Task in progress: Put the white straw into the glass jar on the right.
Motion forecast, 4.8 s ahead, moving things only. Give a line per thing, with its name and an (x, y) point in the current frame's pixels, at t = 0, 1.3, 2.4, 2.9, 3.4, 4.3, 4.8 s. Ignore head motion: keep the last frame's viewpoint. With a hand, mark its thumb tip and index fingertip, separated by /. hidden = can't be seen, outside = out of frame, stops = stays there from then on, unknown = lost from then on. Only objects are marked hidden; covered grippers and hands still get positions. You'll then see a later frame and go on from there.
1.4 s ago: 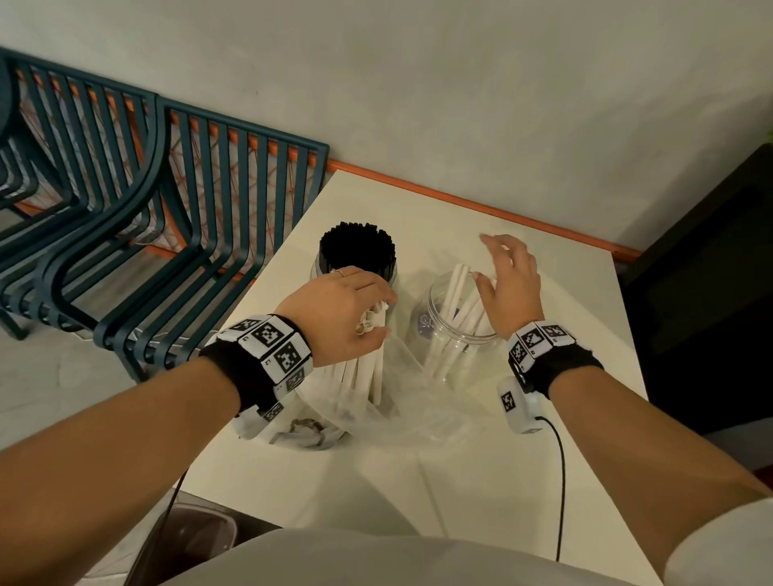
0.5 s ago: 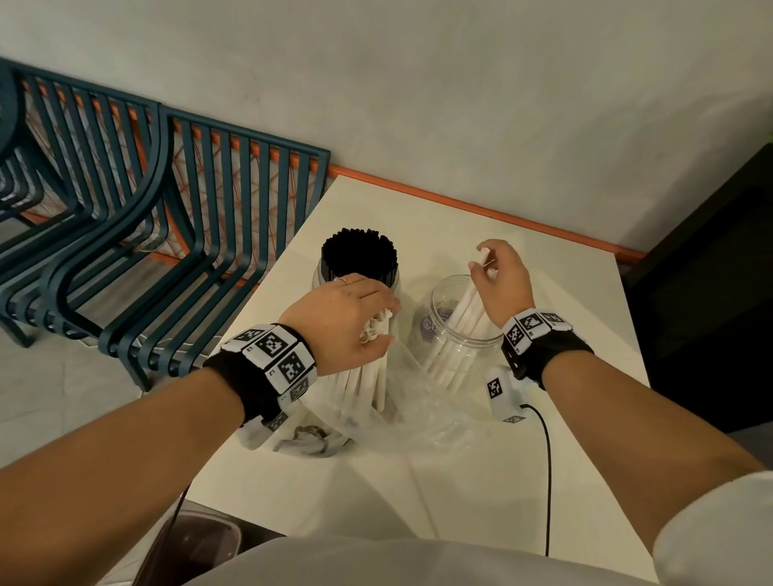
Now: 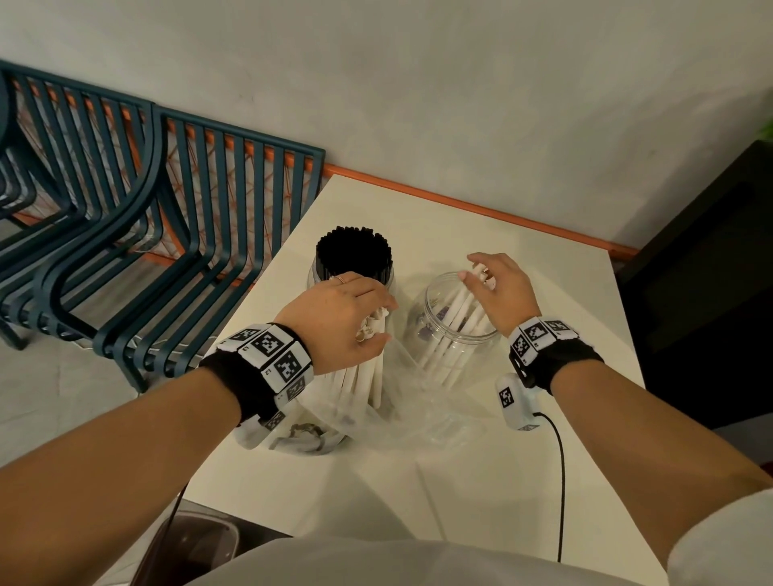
large bundle of white straws: (359, 367) (362, 361) (350, 359) (339, 356) (339, 356) (337, 354) (347, 349)
handful of white straws: hidden hidden (383, 359) (382, 360) (388, 358) (382, 354) (443, 312)
left hand: (386, 336)/(391, 310) (392, 345)/(391, 296) (353, 354)/(349, 297) (351, 346)/(347, 296) (351, 345)/(347, 295) (354, 347)/(343, 293) (352, 330)/(350, 292)
right hand: (466, 270)/(467, 259) (403, 338)/(399, 327) (350, 355)/(363, 316) (366, 345)/(380, 325) (367, 330)/(381, 320) (357, 336)/(358, 323) (437, 262)/(449, 258)

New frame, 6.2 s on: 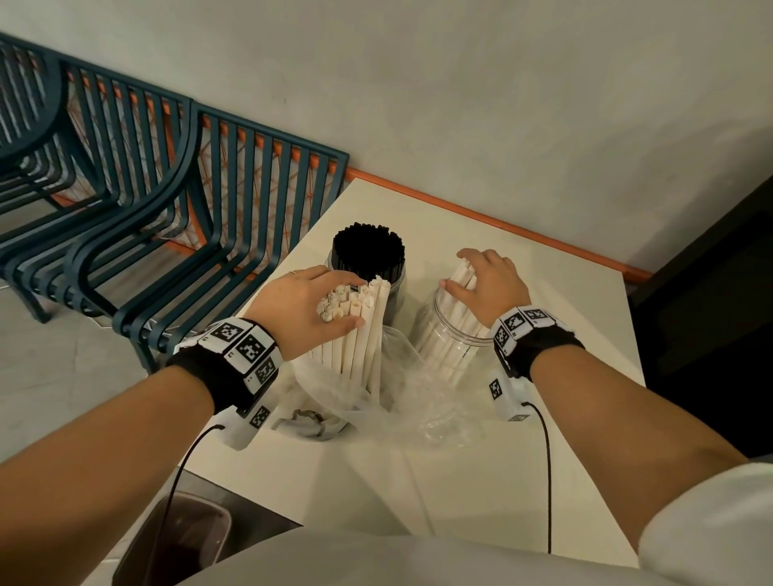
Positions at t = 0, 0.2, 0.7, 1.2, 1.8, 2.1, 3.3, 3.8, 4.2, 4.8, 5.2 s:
large bundle of white straws: (354, 340) (353, 339) (356, 336) (356, 336) (353, 339) (347, 342) (339, 348) stops
bunch of white straws: (454, 326) (456, 323) (466, 319) (468, 318) (468, 319) (468, 319) (468, 319) (468, 319) (468, 319) (452, 323) (450, 311)
handful of white straws: hidden hidden hidden hidden hidden (372, 338) (387, 349) (528, 260) hidden hidden hidden
right hand: (445, 280)/(460, 253) (451, 274)/(468, 262) (476, 257)/(484, 255) (487, 261)/(484, 253) (355, 344)/(375, 301) (348, 340)/(363, 302) (370, 319)/(375, 307) (539, 213)/(564, 202) (457, 297)/(455, 268) (437, 286)/(471, 247) (456, 271)/(469, 250)

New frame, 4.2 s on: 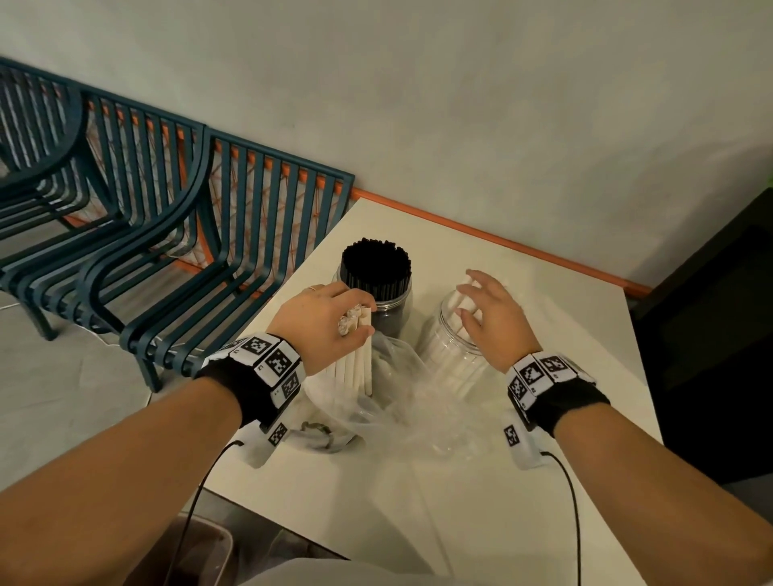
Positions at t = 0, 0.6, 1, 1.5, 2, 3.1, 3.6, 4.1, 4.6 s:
bunch of white straws: (457, 343) (459, 331) (460, 321) (479, 302) stops
handful of white straws: hidden hidden hidden hidden (375, 350) (379, 355) (387, 354) (542, 237) (481, 295)
left hand: (368, 325)/(371, 302) (367, 327)/(368, 305) (369, 328)/(370, 306) (373, 329)/(371, 305) (354, 342)/(356, 299) (350, 333)/(351, 313) (349, 331)/(350, 308) (356, 325)/(356, 303) (354, 326)/(355, 304)
right hand: (463, 309)/(460, 281) (443, 299)/(475, 261) (461, 284)/(473, 264) (419, 304)/(424, 271) (348, 354)/(359, 317) (372, 321)/(371, 307) (379, 319)/(383, 306) (573, 179)/(596, 166) (483, 261)/(494, 240)

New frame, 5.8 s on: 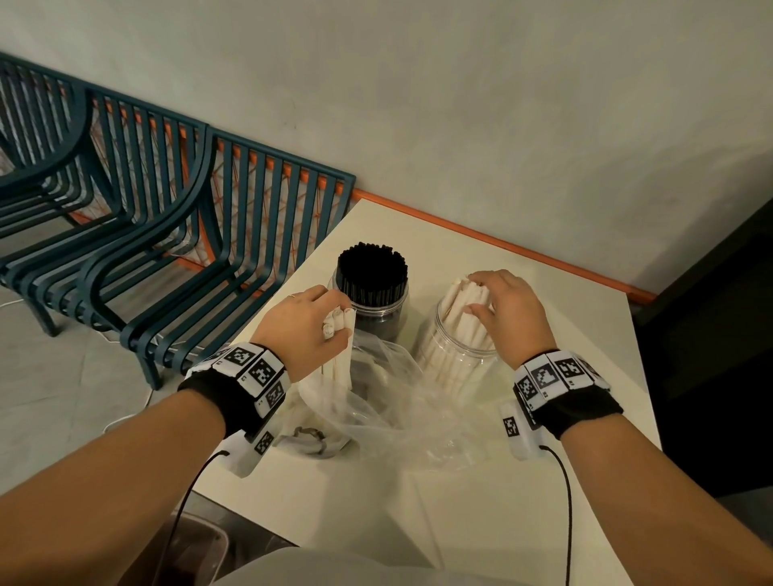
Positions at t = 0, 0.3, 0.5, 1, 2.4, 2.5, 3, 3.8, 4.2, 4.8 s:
bunch of white straws: (458, 336) (461, 334) (460, 332) (455, 327) (458, 333) (458, 333) (457, 333) (482, 330) stops
right hand: (470, 305)/(471, 277) (480, 295)/(480, 280) (484, 314)/(476, 295) (453, 298)/(502, 259) (466, 298)/(476, 281) (466, 298)/(476, 281) (454, 310)/(450, 286) (419, 302)/(425, 254) (340, 361)/(356, 311) (325, 355)/(347, 309)

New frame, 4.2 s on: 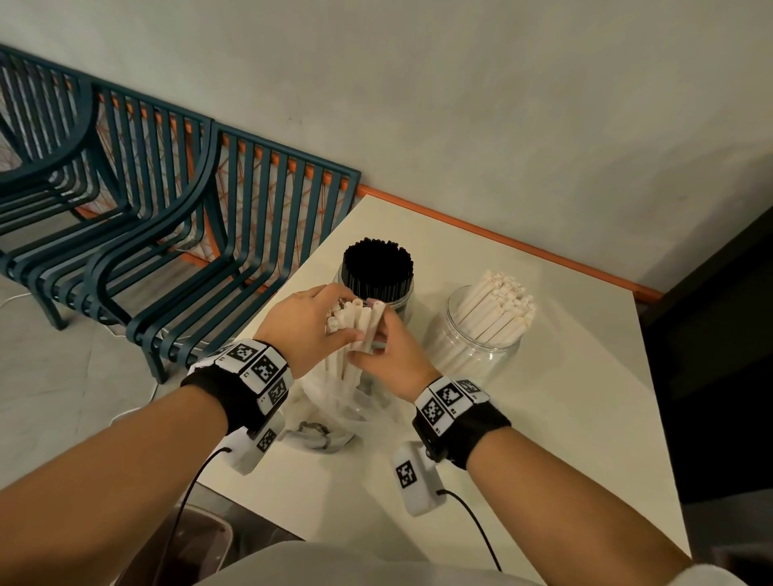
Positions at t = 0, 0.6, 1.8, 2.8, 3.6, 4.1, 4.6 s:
large bundle of white straws: (345, 355) (336, 361) (331, 365) stops
handful of white straws: hidden (361, 341) (380, 367) (562, 266) (515, 283) (473, 309) hidden
left hand: (359, 332)/(351, 300) (342, 329)/(344, 303) stops
right hand: (346, 356)/(362, 307) (331, 350)/(352, 304) (377, 322)/(373, 306) (617, 217)/(642, 201) (560, 234)/(568, 212) (471, 282)/(469, 262) (483, 287)/(507, 247)

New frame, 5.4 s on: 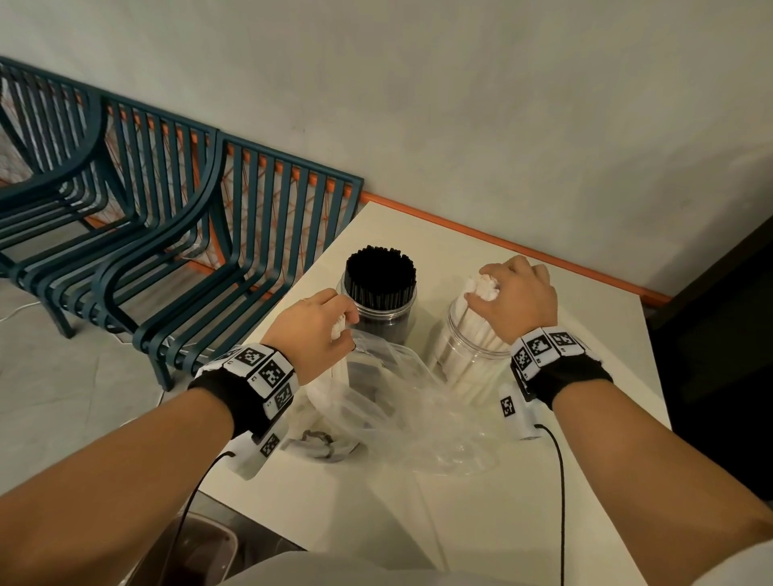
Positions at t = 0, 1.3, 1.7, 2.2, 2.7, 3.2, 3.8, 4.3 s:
bunch of white straws: (476, 333) (470, 339) (489, 350) stops
handful of white straws: hidden hidden hidden (366, 354) (375, 356) (470, 301) (509, 288) hidden
left hand: (350, 330)/(355, 318) (347, 333)/(352, 321) (354, 334)/(355, 316) (341, 345)/(331, 313) (345, 329)/(345, 308) (350, 323)/(348, 308) (349, 324)/(345, 316) (350, 323)/(347, 309)
right hand: (469, 294)/(483, 271) (484, 287)/(481, 277) (452, 294)/(456, 260) (341, 365)/(352, 317) (363, 343)/(369, 338) (474, 260)/(475, 258) (509, 253)/(530, 236) (463, 289)/(461, 272)

